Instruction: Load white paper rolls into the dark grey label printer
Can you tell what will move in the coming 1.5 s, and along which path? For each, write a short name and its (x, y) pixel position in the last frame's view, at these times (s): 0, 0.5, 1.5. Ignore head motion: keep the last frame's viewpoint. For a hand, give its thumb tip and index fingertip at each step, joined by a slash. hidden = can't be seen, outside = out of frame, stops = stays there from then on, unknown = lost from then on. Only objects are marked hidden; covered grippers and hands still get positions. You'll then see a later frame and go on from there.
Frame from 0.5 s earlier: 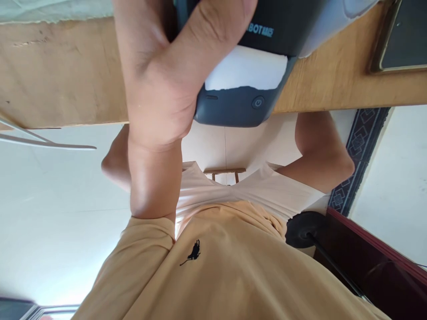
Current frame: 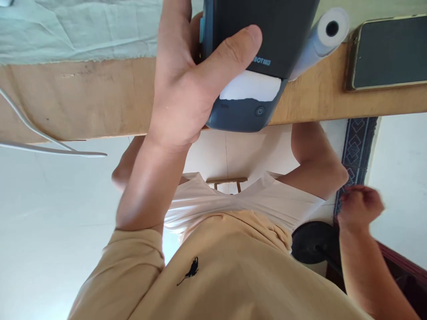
dark grey label printer: (252, 49) (252, 15) (265, 8)
right hand: (355, 170)/(352, 176) (316, 84)/outside (296, 41)/outside

